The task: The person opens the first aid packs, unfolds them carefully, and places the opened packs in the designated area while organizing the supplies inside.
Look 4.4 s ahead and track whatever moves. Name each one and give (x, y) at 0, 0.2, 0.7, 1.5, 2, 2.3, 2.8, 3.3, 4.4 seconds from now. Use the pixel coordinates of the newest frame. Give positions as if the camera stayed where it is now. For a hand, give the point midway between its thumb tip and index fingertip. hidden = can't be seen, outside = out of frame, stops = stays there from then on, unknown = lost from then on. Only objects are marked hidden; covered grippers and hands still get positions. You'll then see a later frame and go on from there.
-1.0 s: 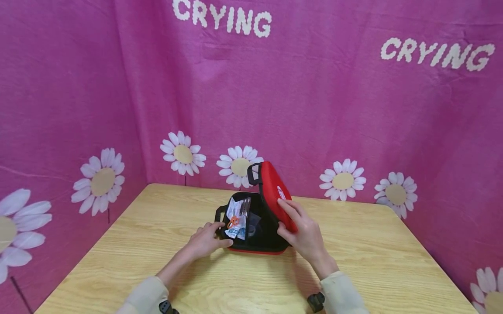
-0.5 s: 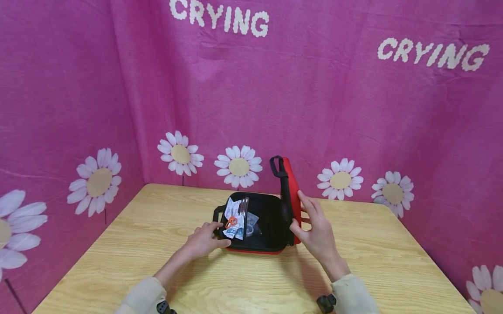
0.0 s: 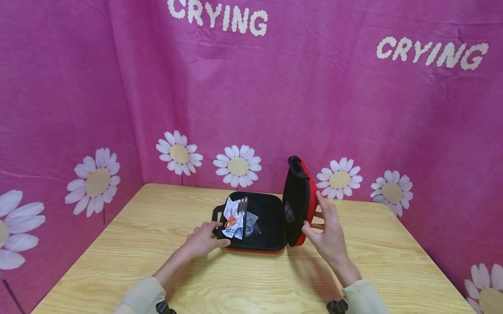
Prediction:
red first aid case: (273, 218) (277, 219) (282, 220) (284, 220) (284, 223) (284, 224) (284, 224) (285, 227) (287, 230)
right hand: (311, 206) (317, 207) (332, 210) (344, 225) (349, 243) (350, 248) (314, 235) (304, 250) (261, 233)

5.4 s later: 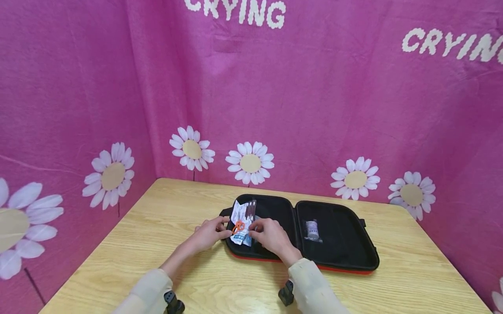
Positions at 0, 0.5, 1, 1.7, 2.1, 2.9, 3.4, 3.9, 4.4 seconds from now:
white and blue wipe packet: (240, 236) (239, 237) (240, 235) (239, 235) (240, 232) (264, 219) (288, 216) (308, 221) (338, 225)
right hand: (252, 229) (246, 229) (249, 231) (246, 228) (250, 229) (273, 218) (297, 215) (315, 217) (344, 219)

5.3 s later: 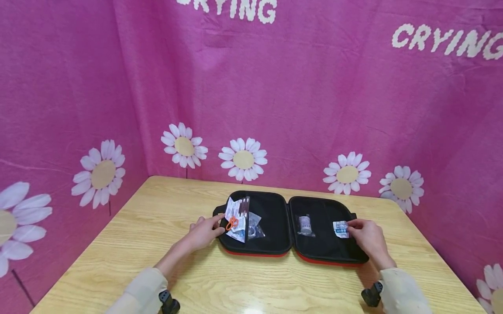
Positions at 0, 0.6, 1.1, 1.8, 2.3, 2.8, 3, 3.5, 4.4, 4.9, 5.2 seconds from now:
white and blue wipe packet: (341, 229) (341, 231) (340, 234) (327, 234) (320, 235) stops
right hand: (348, 223) (346, 227) (345, 227) (339, 224) (334, 219) (335, 218) (337, 215) (318, 210) (273, 209) (253, 214) (246, 217)

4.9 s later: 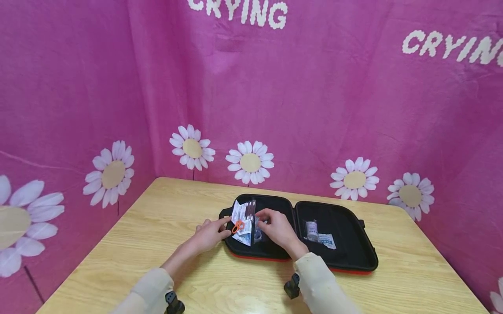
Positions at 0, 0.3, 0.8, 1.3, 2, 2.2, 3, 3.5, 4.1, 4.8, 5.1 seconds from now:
small white wipe packet: (246, 229) (246, 229) (246, 228) (247, 227) (267, 217) (284, 214) (329, 213) (348, 224) (346, 238) (339, 240) (335, 238)
right hand: (260, 217) (253, 220) (250, 222) (253, 222) (274, 212) (289, 209) (334, 208) (353, 219) (351, 233) (347, 235) (347, 233)

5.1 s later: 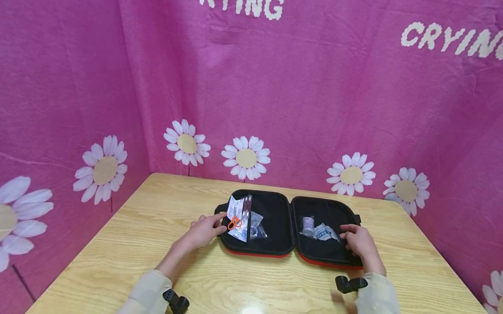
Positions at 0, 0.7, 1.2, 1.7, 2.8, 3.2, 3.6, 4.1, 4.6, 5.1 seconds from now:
small white wipe packet: (331, 234) (325, 229) (325, 229) (328, 232) (322, 226) stops
right hand: (343, 229) (334, 222) (332, 220) (337, 223) (335, 220) (318, 214) (300, 212) (274, 209) (254, 214) (244, 220)

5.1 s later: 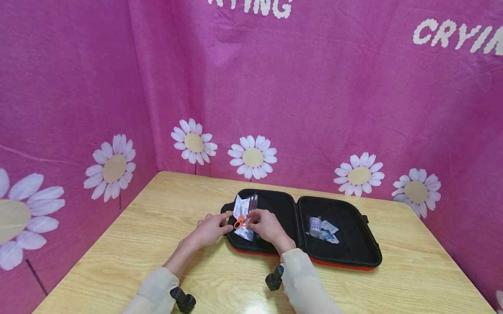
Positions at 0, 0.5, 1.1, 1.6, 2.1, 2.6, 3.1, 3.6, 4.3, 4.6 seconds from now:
small orange-handled scissors: (240, 221) (241, 221) (244, 218) (260, 209) (283, 206) (308, 205) (332, 210) (352, 219) (351, 231) (347, 234)
right hand: (250, 219) (250, 219) (250, 218) (266, 209) (288, 207) (314, 206) (339, 210) (357, 217) (357, 229) (354, 233)

